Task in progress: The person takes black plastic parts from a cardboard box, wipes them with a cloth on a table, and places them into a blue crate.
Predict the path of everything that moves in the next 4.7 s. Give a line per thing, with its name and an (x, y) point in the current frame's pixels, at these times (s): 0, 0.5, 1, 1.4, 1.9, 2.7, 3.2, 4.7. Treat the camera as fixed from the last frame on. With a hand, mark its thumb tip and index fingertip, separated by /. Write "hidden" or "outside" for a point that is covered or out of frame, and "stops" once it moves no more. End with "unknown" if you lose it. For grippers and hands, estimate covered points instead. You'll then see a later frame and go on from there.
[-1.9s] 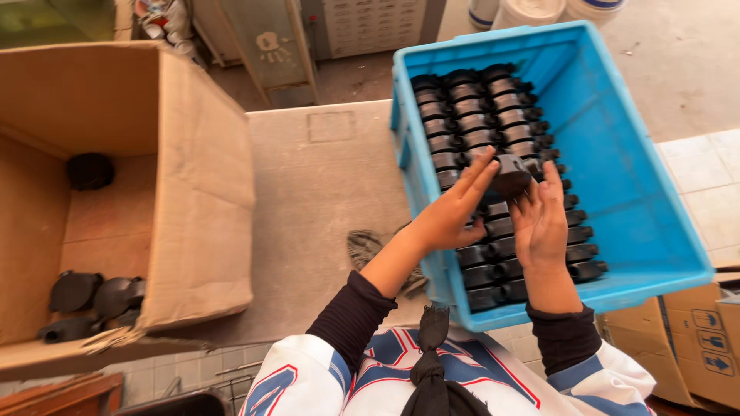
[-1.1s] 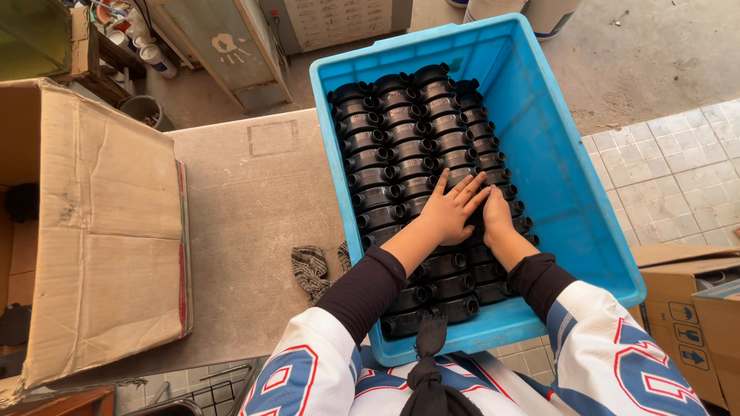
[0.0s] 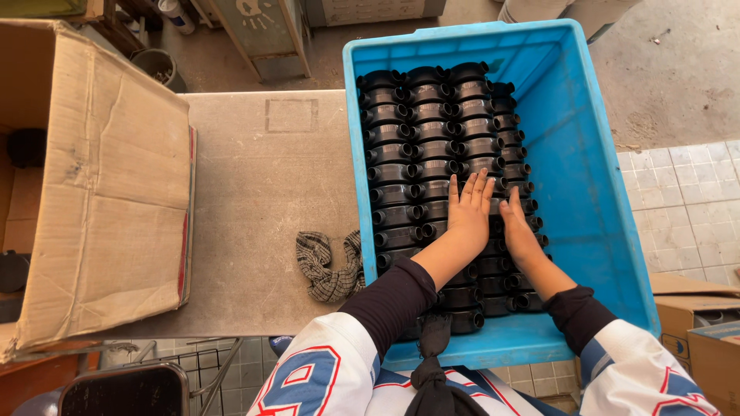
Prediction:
black round plastic part: (491, 205) (494, 208) (475, 209) stops
black round plastic part: (27, 148) (27, 148) (27, 148) (27, 148) (32, 147) (72, 129) (165, 58) (288, 264)
checkered gray cloth: (330, 270) (330, 270) (330, 270) (330, 270) (330, 270) (330, 270) (330, 270) (300, 257)
left hand: (481, 220)/(490, 180) (492, 223)/(490, 178) (411, 167)/(382, 92) (9, 134)/outside (33, 165)/outside (59, 149)/outside (181, 117)/(111, 47) (276, 290)/(271, 243)
right hand: (503, 199)/(515, 187) (496, 199)/(510, 184) (432, 134)/(457, 94) outside (39, 175)/(24, 143) (31, 135)/(66, 118) (109, 62)/(116, 34) (294, 280)/(285, 255)

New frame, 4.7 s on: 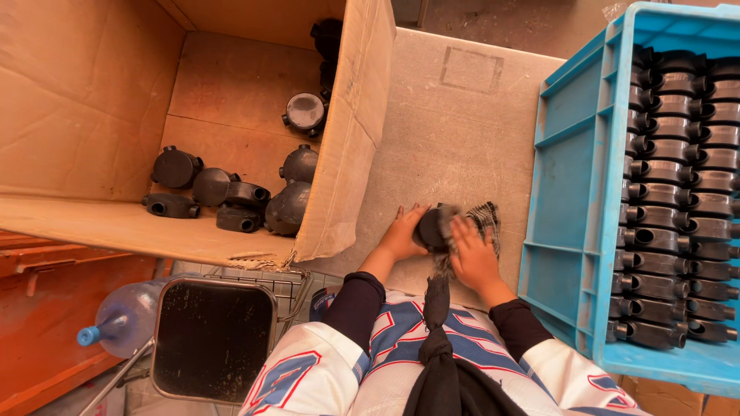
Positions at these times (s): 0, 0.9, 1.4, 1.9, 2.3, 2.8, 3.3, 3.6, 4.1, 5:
black round plastic part: (434, 229) (442, 221) (439, 219) (431, 231) (433, 227) (428, 228) (430, 229) (430, 226) (429, 221) (657, 213)
checkered gray cloth: (474, 229) (490, 232) (481, 232) (476, 240) (478, 240) (472, 244) (473, 239) (480, 237) (490, 223) (472, 235)
left hand: (427, 253)/(430, 204) (434, 251)/(437, 196) (443, 200)/(431, 194) (425, 254)/(435, 197) (425, 250)/(428, 192) (420, 251)/(422, 190) (419, 250)/(421, 190) (420, 249)/(422, 188) (420, 244)/(420, 186) (639, 214)/(659, 168)
right hand: (451, 249)/(449, 221) (466, 243)/(458, 215) (456, 225)/(459, 201) (435, 260)/(417, 237) (437, 247)/(425, 219) (429, 252)/(410, 232) (431, 261)/(410, 239) (444, 255)/(429, 219) (454, 240)/(454, 202) (685, 233)/(700, 201)

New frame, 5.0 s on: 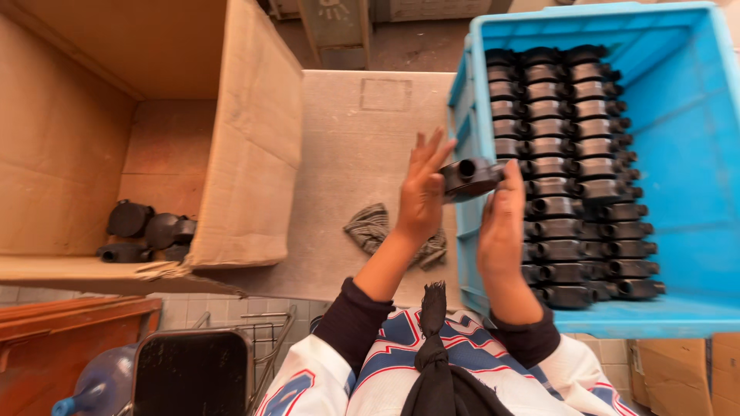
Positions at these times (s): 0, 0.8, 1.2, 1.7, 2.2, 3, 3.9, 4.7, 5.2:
black round plastic part: (472, 179) (606, 217) (604, 213) (610, 216) (606, 212) hidden hidden hidden hidden
black round plastic part: (185, 229) (185, 229) (185, 229) (185, 229) (185, 229) (185, 229) (178, 237) (66, 97) (361, 156)
left hand: (436, 178)/(453, 141) (597, 230)/(625, 187) (599, 225)/(617, 177) (584, 231)/(607, 178) (588, 223)/(602, 172) (432, 165)/(409, 84) (179, 252)/(187, 228) (113, 118)/(49, 78) (365, 169)/(360, 113)
right hand: (504, 193)/(515, 165) (634, 200)/(611, 206) (630, 194)/(603, 205) (635, 182)/(622, 196) (607, 230)/(613, 187) (458, 164)/(450, 100) (176, 243)/(162, 210) (45, 65)/(55, 73) (347, 131)/(357, 114)

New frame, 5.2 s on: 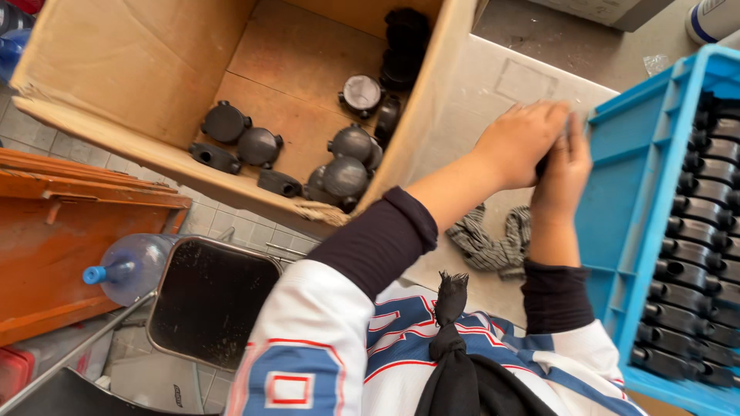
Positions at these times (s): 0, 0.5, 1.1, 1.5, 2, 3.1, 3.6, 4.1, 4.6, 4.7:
black round plastic part: (546, 156) (436, 235) (456, 228) (456, 231) (454, 231) (469, 222) (478, 234) stops
checkered gray cloth: (490, 243) (504, 239) (515, 239) (507, 241) (504, 241) (503, 246) (521, 257) (521, 267) (518, 267) (522, 259)
left hand: (534, 168)/(569, 109) (450, 257)/(424, 214) (451, 250)/(454, 205) (450, 248)/(454, 207) (440, 243)/(445, 203) (452, 240)/(479, 209) (469, 262)/(470, 208) (462, 250)/(469, 206) stops
right hand: (560, 128)/(574, 111) (453, 248)/(453, 226) (452, 232)/(465, 205) (454, 260)/(453, 235) (446, 248)/(437, 232) (493, 227)/(499, 211) (502, 248)/(496, 222) (457, 261)/(455, 239) (453, 259)/(454, 239) (463, 247)/(461, 226)

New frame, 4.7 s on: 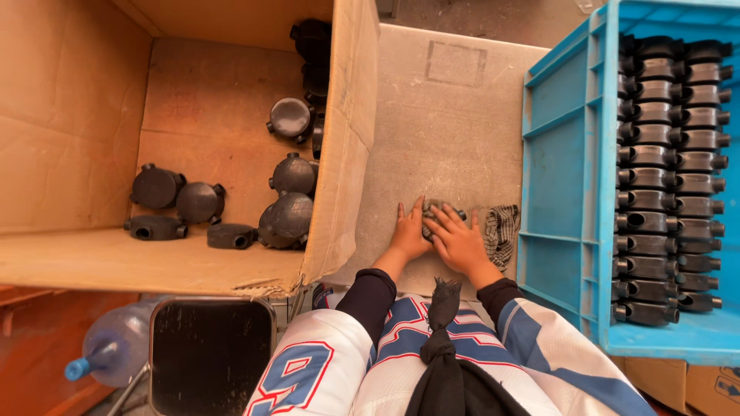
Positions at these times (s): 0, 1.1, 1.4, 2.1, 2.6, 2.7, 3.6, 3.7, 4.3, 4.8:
black round plastic part: (441, 221) (423, 195) (508, 216) outside (709, 251) (701, 250) (724, 251) (721, 249) hidden hidden
left hand: (434, 243)/(423, 197) (444, 222)/(447, 180) (496, 249)/(532, 186) (706, 299)/outside (721, 295)/(731, 244) (720, 294)/(731, 245) (707, 292)/(723, 236) (716, 292)/(723, 236) (633, 133)/(667, 5) (174, 166)/(141, 73)
right hand: (431, 238)/(424, 216) (467, 191)/(437, 180) (486, 224)/(506, 188) outside (738, 224)/(703, 230) (716, 228)/(693, 233) outside/(718, 228) outside/(715, 229) (666, 127)/(687, 76) (191, 168)/(149, 104)

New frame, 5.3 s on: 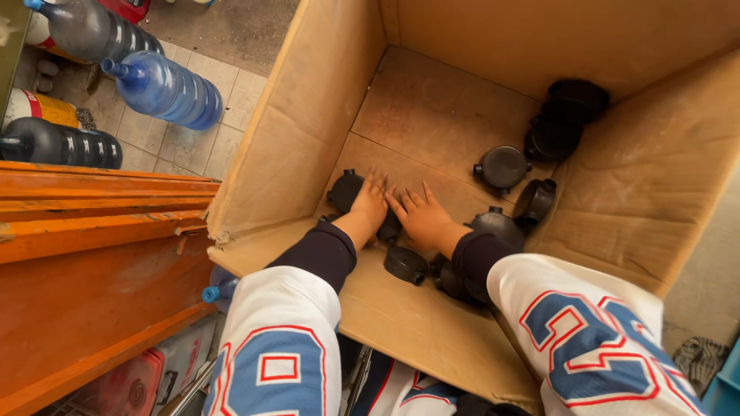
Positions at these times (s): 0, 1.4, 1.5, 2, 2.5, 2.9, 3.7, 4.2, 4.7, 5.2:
black round plastic part: (387, 224) (686, 289) (628, 309) (605, 328) (603, 319) (600, 316) (605, 323) (612, 305) stops
checkered gray cloth: (700, 361) (700, 361) (691, 368) (666, 359) (658, 369) (655, 357) (613, 360) (642, 365) (650, 369) (660, 364)
left hand: (385, 214)/(398, 191) (651, 315)/(703, 264) (622, 343)/(637, 281) (599, 354)/(603, 299) (592, 348)/(598, 281) (583, 342)/(590, 279) (608, 331)/(591, 282) (610, 304)/(624, 276) (596, 340)/(610, 286) (602, 334)/(614, 279)
right hand: (407, 242)/(388, 195) (667, 315)/(701, 293) (612, 350)/(635, 318) (589, 361)/(592, 330) (618, 346)/(609, 317) (597, 365)/(584, 338) (650, 342)/(635, 316) (599, 321)/(601, 292) (616, 330)/(612, 291) (615, 332)/(624, 288)

